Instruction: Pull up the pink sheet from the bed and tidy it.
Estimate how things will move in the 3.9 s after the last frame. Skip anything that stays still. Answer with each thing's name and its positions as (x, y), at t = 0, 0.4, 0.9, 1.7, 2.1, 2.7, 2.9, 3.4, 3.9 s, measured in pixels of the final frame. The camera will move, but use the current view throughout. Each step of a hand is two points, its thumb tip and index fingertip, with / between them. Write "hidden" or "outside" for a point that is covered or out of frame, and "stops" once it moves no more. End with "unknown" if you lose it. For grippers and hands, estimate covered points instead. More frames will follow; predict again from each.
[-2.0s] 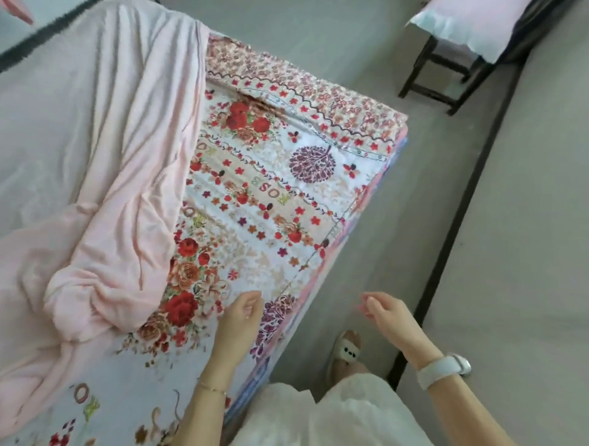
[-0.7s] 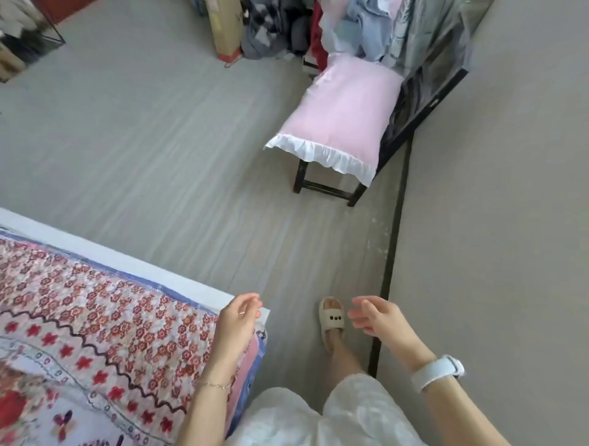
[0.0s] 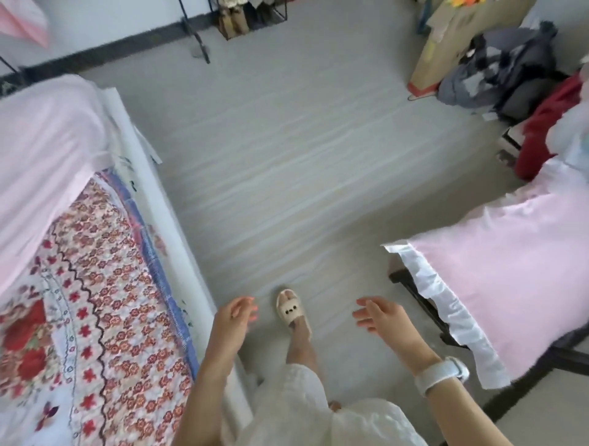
pink sheet: (44, 156) (44, 156) (44, 156) outside outside outside outside outside outside
left hand: (251, 303)/(260, 303) (182, 174)/(183, 174) (119, 149)/(123, 145) (66, 144)/(70, 141) outside (11, 25)/(8, 45) (6, 46)/(13, 43) outside outside
right hand: (370, 308)/(357, 308) (265, 162)/(255, 165) (165, 105)/(163, 113) (89, 108)/(91, 115) (57, 108)/(54, 114) outside outside (16, 31)/(18, 38) outside

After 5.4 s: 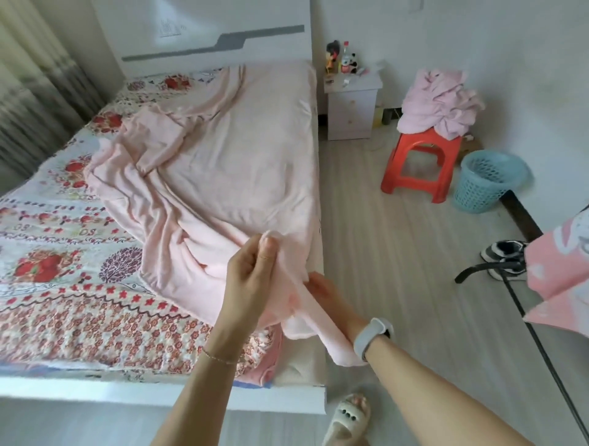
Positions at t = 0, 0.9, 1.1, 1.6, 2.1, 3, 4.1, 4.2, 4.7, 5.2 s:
pink sheet: (225, 184) (255, 99) (245, 102) (274, 63) (266, 74) (231, 85) (232, 90) (231, 65) (235, 71) (239, 79)
left hand: (269, 234)/(277, 256) (288, 113)/(299, 109) (232, 131)/(222, 133) (253, 83)/(265, 77) (233, 129)/(206, 126) (189, 116)/(192, 123) (198, 74)/(181, 84) (237, 50)/(214, 54) (224, 63)/(235, 73) (287, 73)/(264, 74)
right hand: (304, 281)/(299, 287) (317, 136)/(309, 125) (277, 137)/(282, 145) (288, 93)/(280, 102) (275, 96)/(282, 92) (245, 100)/(252, 96) (246, 84)/(246, 90) (237, 58)/(240, 62) (284, 99)/(290, 103) (286, 78)/(279, 77)

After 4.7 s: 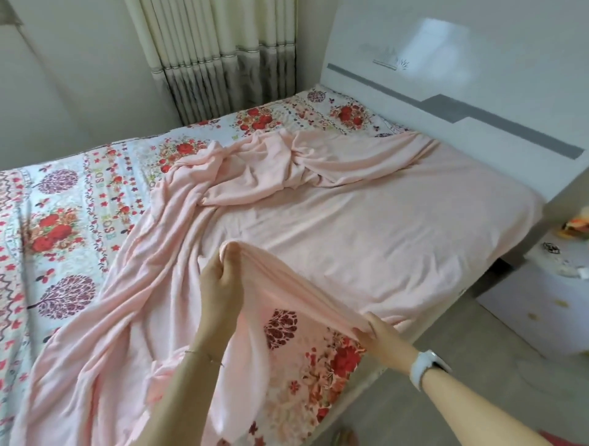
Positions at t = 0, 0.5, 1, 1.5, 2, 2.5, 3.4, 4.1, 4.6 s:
pink sheet: (281, 235) (311, 229) (347, 235) (392, 203) (382, 188) (380, 189) (453, 154) (467, 142) (459, 149)
left hand: (228, 240)/(243, 260) (383, 299)/(351, 256) (377, 268)/(379, 278) (466, 262)/(430, 236) (449, 226)/(450, 234) (451, 210)/(453, 214) (523, 171)/(524, 180) (530, 141)/(526, 150) (524, 154)/(519, 154)
right hand: (343, 324)/(356, 329) (396, 282)/(385, 269) (421, 293)/(400, 310) (463, 221)/(471, 230) (452, 235)/(453, 241) (469, 224)/(456, 234) (547, 169)/(535, 179) (583, 121)/(578, 122) (540, 155)/(536, 175)

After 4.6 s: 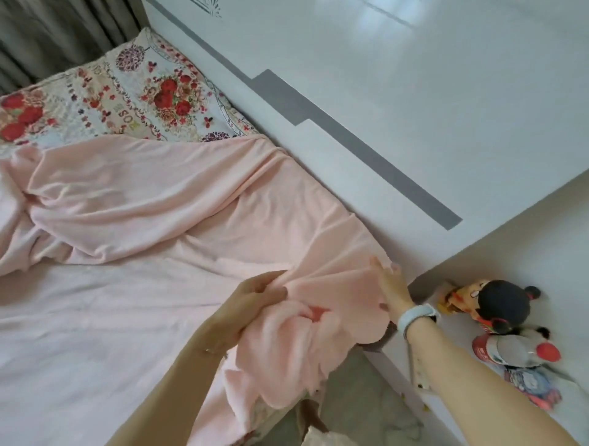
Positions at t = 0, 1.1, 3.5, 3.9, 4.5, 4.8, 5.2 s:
pink sheet: (175, 271) (31, 327) outside outside outside outside outside
left hand: (291, 294)/(299, 278) (134, 333)/(146, 320) outside unknown
right hand: (365, 250)/(378, 264) (229, 231)/(228, 237) outside unknown

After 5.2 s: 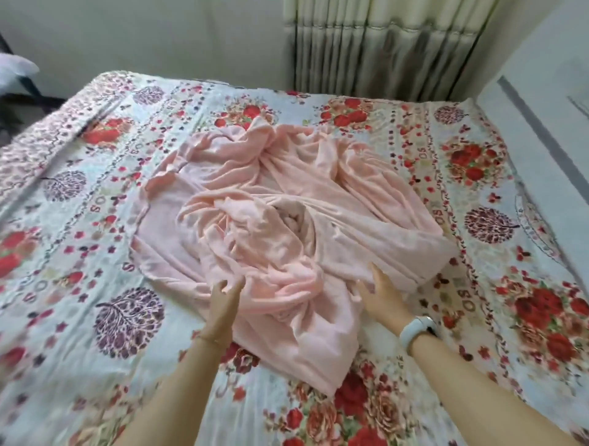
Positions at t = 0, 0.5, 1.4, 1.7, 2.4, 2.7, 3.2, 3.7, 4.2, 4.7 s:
pink sheet: (281, 235) (284, 246) (298, 261) (306, 280) (294, 217) (292, 225) (288, 220) (280, 266) (286, 258) (287, 228)
left hand: (248, 275)/(232, 276) (269, 314)/(251, 328) (303, 365)/(309, 332) (311, 349)/(309, 327) (284, 242)/(269, 230) (267, 251)/(223, 260) (274, 244)/(262, 232) (246, 358)/(256, 356) (266, 256)/(271, 255) (310, 293)/(296, 252)
right hand: (355, 278)/(365, 259) (393, 277)/(418, 283) (327, 346)/(329, 354) (346, 353)/(353, 358) (313, 274)/(301, 245) (321, 238)/(328, 217) (311, 234)/(311, 234) (317, 330)/(301, 318) (301, 358)/(298, 295) (339, 198)/(341, 181)

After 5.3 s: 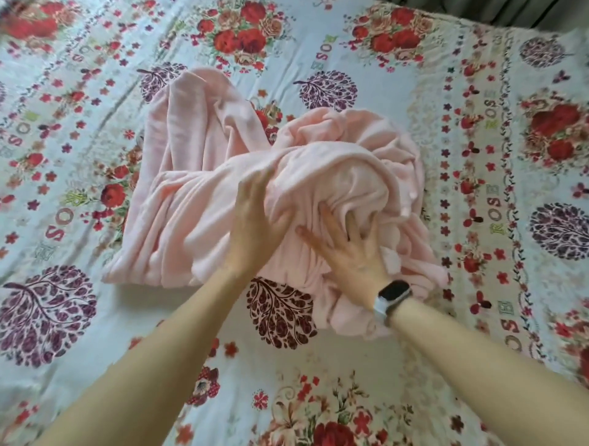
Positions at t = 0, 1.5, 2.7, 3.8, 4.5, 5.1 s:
pink sheet: (281, 202) (278, 415) (276, 311) (214, 298) (230, 304) outside
left hand: (293, 205)/(272, 166) outside (384, 330)/(377, 286) (90, 308)/(82, 297) (194, 280)/(172, 263) outside/(8, 408)
right hand: (329, 284)/(305, 221) outside (429, 335)/(457, 329) (215, 280)/(233, 257) (263, 275)/(291, 283) (157, 404)/(180, 409)

